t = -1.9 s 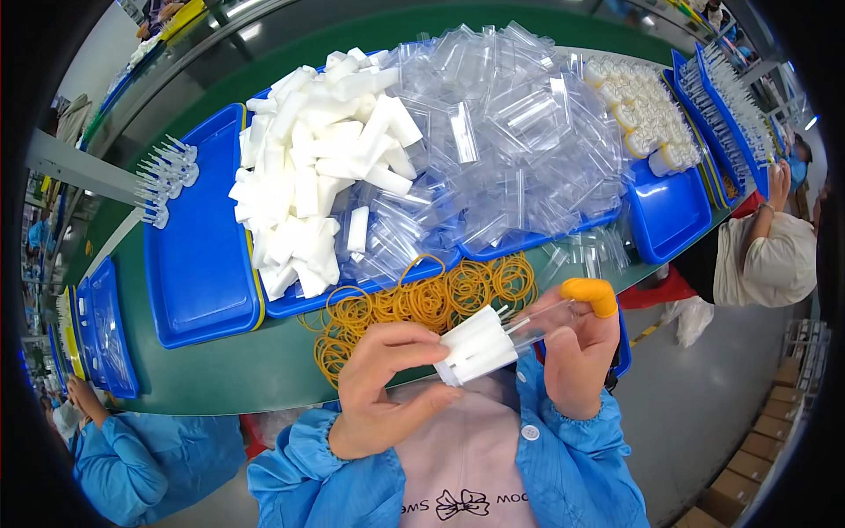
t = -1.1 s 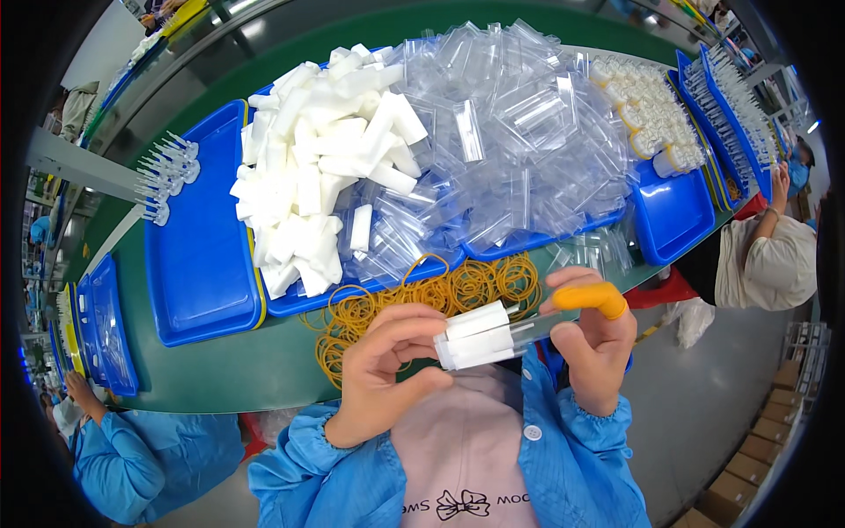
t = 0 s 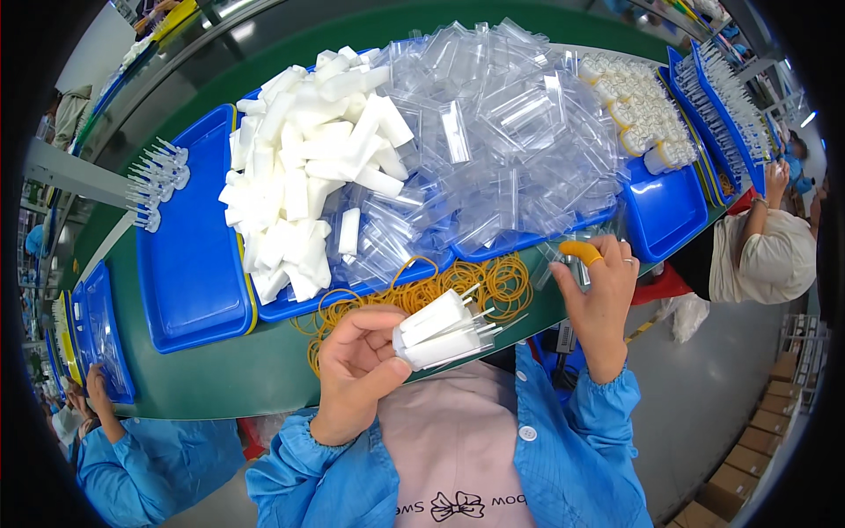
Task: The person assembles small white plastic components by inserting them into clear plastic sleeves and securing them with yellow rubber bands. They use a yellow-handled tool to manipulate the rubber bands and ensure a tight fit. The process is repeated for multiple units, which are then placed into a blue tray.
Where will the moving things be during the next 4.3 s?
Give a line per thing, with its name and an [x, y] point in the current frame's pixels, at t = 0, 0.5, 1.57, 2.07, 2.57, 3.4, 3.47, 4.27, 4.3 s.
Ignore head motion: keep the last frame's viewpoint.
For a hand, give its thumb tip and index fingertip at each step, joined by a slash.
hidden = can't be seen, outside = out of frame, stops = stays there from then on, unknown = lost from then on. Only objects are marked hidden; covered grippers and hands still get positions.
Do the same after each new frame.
pronged plastic holder filled with white foam: [437, 333] [435, 333] [478, 354] [478, 349] [469, 329] [462, 343] [455, 330] [442, 328] [447, 330]
clear plastic sleeve: [578, 269] [556, 276] [539, 339] [532, 331] [516, 325] [473, 358] [468, 346] [456, 344] [461, 345]
left hand: [407, 366]/[397, 320] [403, 366]/[393, 319] [452, 396]/[444, 361] [439, 391]/[474, 357] [449, 375]/[438, 318] [434, 387]/[424, 326] [420, 375]/[410, 315] [418, 370]/[404, 312] [425, 374]/[408, 315]
right hand: [561, 269]/[577, 255] [541, 291]/[548, 269] [565, 320]/[554, 310] [547, 312]/[541, 304] [542, 317]/[546, 283] [500, 355]/[508, 332] [522, 328]/[534, 302] [579, 299]/[583, 272] [583, 302]/[586, 273]

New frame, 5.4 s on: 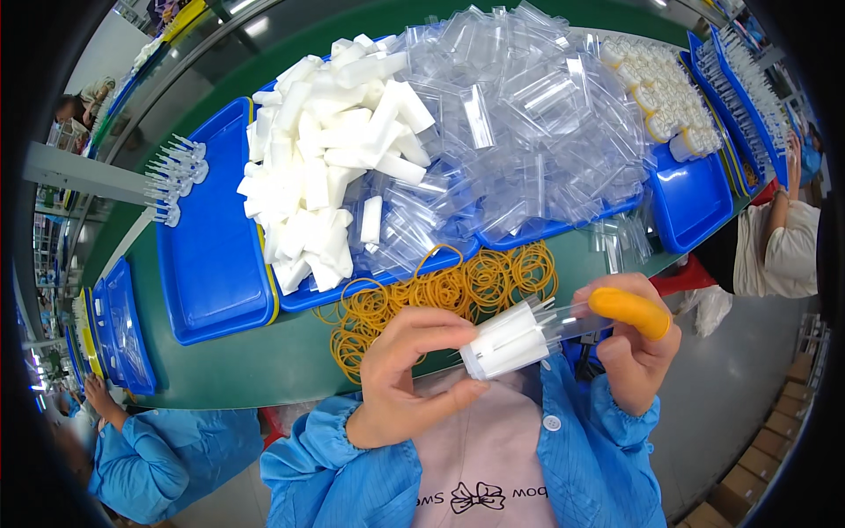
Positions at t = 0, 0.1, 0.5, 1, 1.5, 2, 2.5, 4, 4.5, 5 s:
pronged plastic holder filled with white foam: [504, 342] [507, 344] [513, 349] [498, 366] [492, 358] [449, 357] [366, 362] [427, 362] [329, 335] [396, 343]
clear plastic sleeve: [573, 321] [571, 328] [568, 339] [546, 358] [501, 355] hidden hidden hidden hidden hidden
yellow rubber band: hidden hidden hidden hidden hidden hidden hidden hidden [332, 358] [399, 369]
left hand: [478, 383]/[468, 329] [484, 387]/[483, 329] [474, 385]/[509, 354] [499, 409]/[504, 301] [481, 357]/[518, 327] [444, 356]/[488, 318] [423, 380]/[363, 283] [437, 354]/[416, 280] [372, 359]/[365, 292] [419, 388]/[411, 302]
right hand: [602, 335]/[594, 299] [592, 339]/[597, 297] [586, 349]/[601, 304] [566, 367]/[569, 316] [481, 409]/[487, 314] [474, 399]/[472, 309] [442, 279]/[439, 265] [444, 380]/[427, 351] [507, 347]/[509, 337] [512, 359]/[507, 341]

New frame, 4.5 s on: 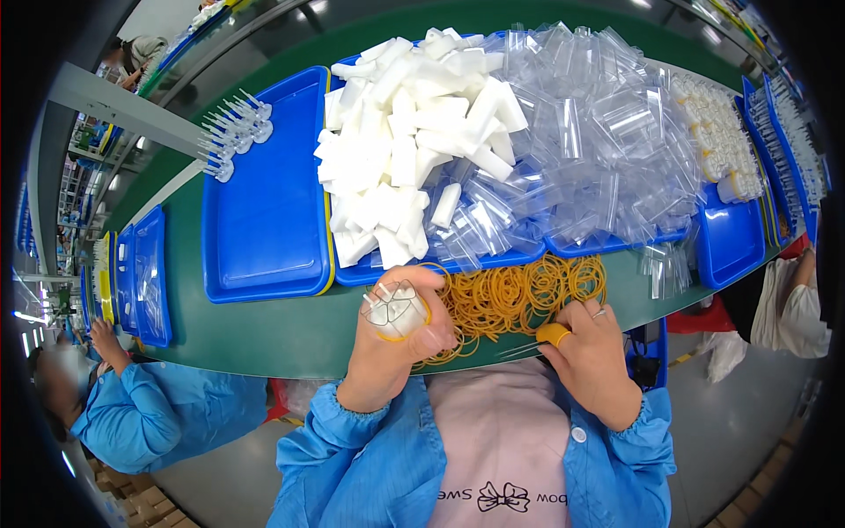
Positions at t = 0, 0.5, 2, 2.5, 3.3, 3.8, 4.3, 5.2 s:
pronged plastic holder filled with white foam: [396, 313] [462, 330] [488, 347] [489, 349] [487, 348] [493, 355] stops
yellow rubber band: [395, 337] [461, 356] [479, 363] [480, 363] [477, 369] [493, 369] [500, 363] [492, 368]
metal tweezers: [535, 346] hidden [606, 294] [575, 299] [576, 280] [622, 282] [584, 278] [587, 278]
left hand: [440, 341]/[437, 276] [483, 376]/[478, 293] [519, 391]/[520, 331] [523, 384]/[517, 325] [513, 394]/[501, 320] [480, 359]/[515, 316] [487, 334]/[528, 321] [483, 323]/[523, 330]
right hand: [550, 352]/[554, 342] [560, 362]/[560, 344] [574, 313]/[565, 300] [531, 334]/[533, 315] [545, 316]/[539, 307] [584, 305]/[572, 291] [566, 303]/[548, 290] [577, 290]/[557, 281]

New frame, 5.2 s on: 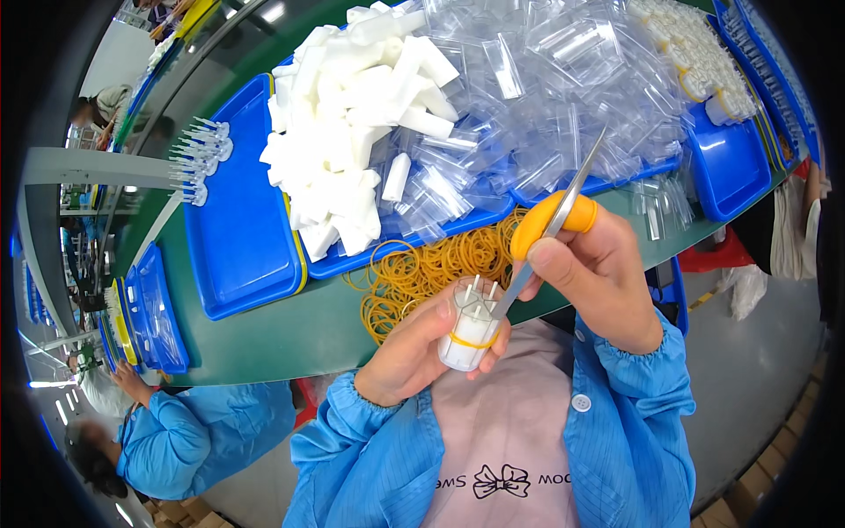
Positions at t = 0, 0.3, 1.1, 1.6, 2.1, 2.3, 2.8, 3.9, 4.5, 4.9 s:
pronged plastic holder filled with white foam: [470, 330] [472, 330] [465, 309] [484, 322] [489, 318] [496, 323] [488, 328] [761, 152] [709, 111] [709, 111]
yellow rubber band: [467, 343] [468, 341] [464, 318] [483, 320] [490, 322] [496, 322] [488, 334] [755, 147] hidden hidden
metal tweezers: [549, 228] [547, 233] [573, 276] [601, 271] stops
bare pronged plastic holder: hidden hidden hidden hidden hidden hidden hidden hidden [210, 152] [207, 202]
left hand: [444, 295]/[502, 296] [451, 295]/[499, 298] [415, 272]/[489, 258] [437, 293]/[511, 281] [467, 316]/[488, 263] [464, 316]/[496, 270] [473, 340]/[493, 272] [218, 236]/[229, 229] [221, 160]/[210, 154] [200, 216]/[199, 208]
right hand: [540, 244]/[519, 237] [517, 276]/[511, 263] [604, 279]/[606, 269] [496, 379]/[503, 272] [499, 352]/[498, 289] [510, 366]/[516, 290] [501, 366]/[500, 307] [757, 165]/[778, 148] [741, 149]/[766, 128] [649, 231]/[661, 209]

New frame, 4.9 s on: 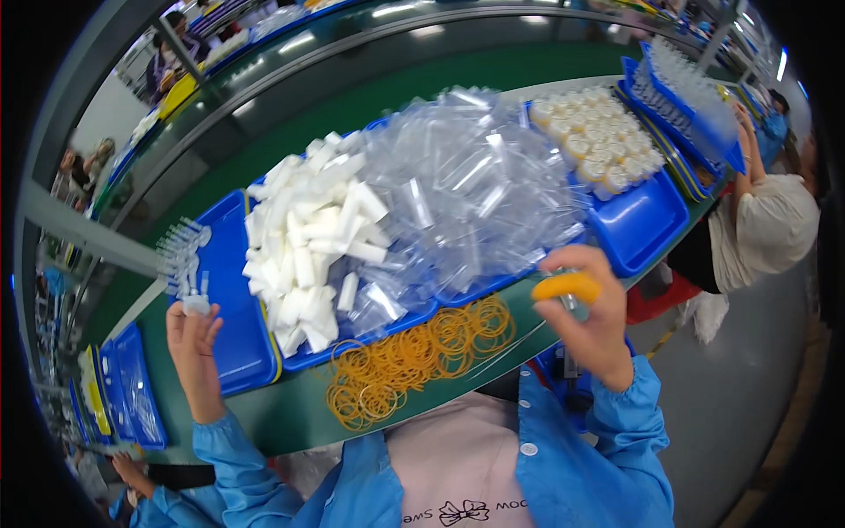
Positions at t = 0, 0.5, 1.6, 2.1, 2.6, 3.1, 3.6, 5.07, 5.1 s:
bare pronged plastic holder: [195, 298] [262, 390] [378, 424] [379, 424] [377, 426] [378, 416] [334, 388] [383, 410] [383, 409]
white foam wedge: [347, 292] hidden [414, 376] [404, 385] [409, 362] [376, 413] [334, 368] [396, 403] [396, 402]
left hand: [191, 310]/[188, 302] [244, 406]/[253, 391] [372, 441]/[368, 422] [376, 437]/[374, 420] [374, 443]/[369, 424] [380, 430]/[362, 410] [330, 400]/[319, 386] [375, 424]/[375, 415] [376, 423]/[377, 414]
right hand: [544, 306]/[549, 288] [367, 311]/[363, 303] [439, 357]/[428, 343] [427, 363]/[415, 354] [431, 336]/[419, 328] [400, 392]/[389, 376] [386, 256]/[384, 240] [410, 311]/[400, 312] [406, 315]/[396, 315]

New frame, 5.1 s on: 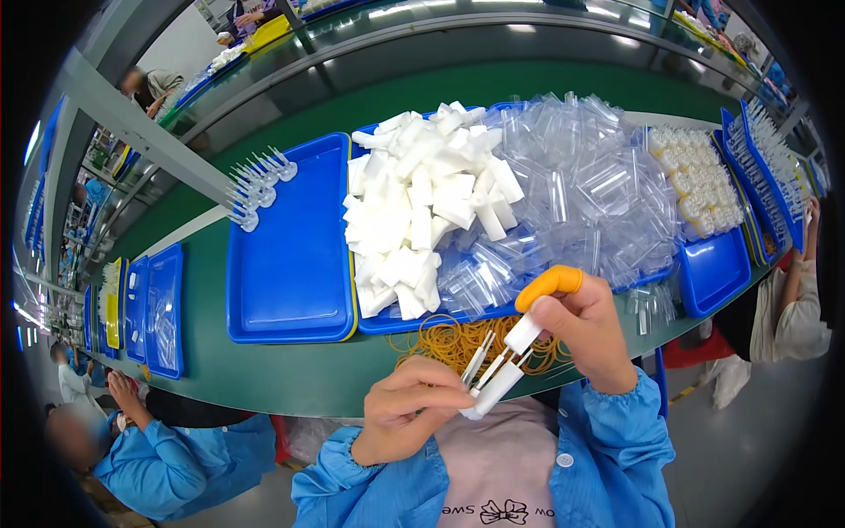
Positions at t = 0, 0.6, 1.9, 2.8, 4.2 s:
bare pronged plastic holder: [475, 393] [468, 395] [479, 386] [337, 339] [442, 362]
white foam wedge: [523, 333] [507, 349] hidden hidden hidden
white foam wedge: hidden hidden [513, 369] [340, 319] hidden
left hand: [460, 406]/[471, 398] [444, 413]/[466, 402] [463, 418]/[486, 408] [320, 355]/[318, 331] [426, 400]/[451, 383]
right hand: [535, 301]/[519, 299] [526, 331]/[521, 316] [525, 347]/[524, 333] [461, 294]/[450, 281] [483, 311]/[475, 301]

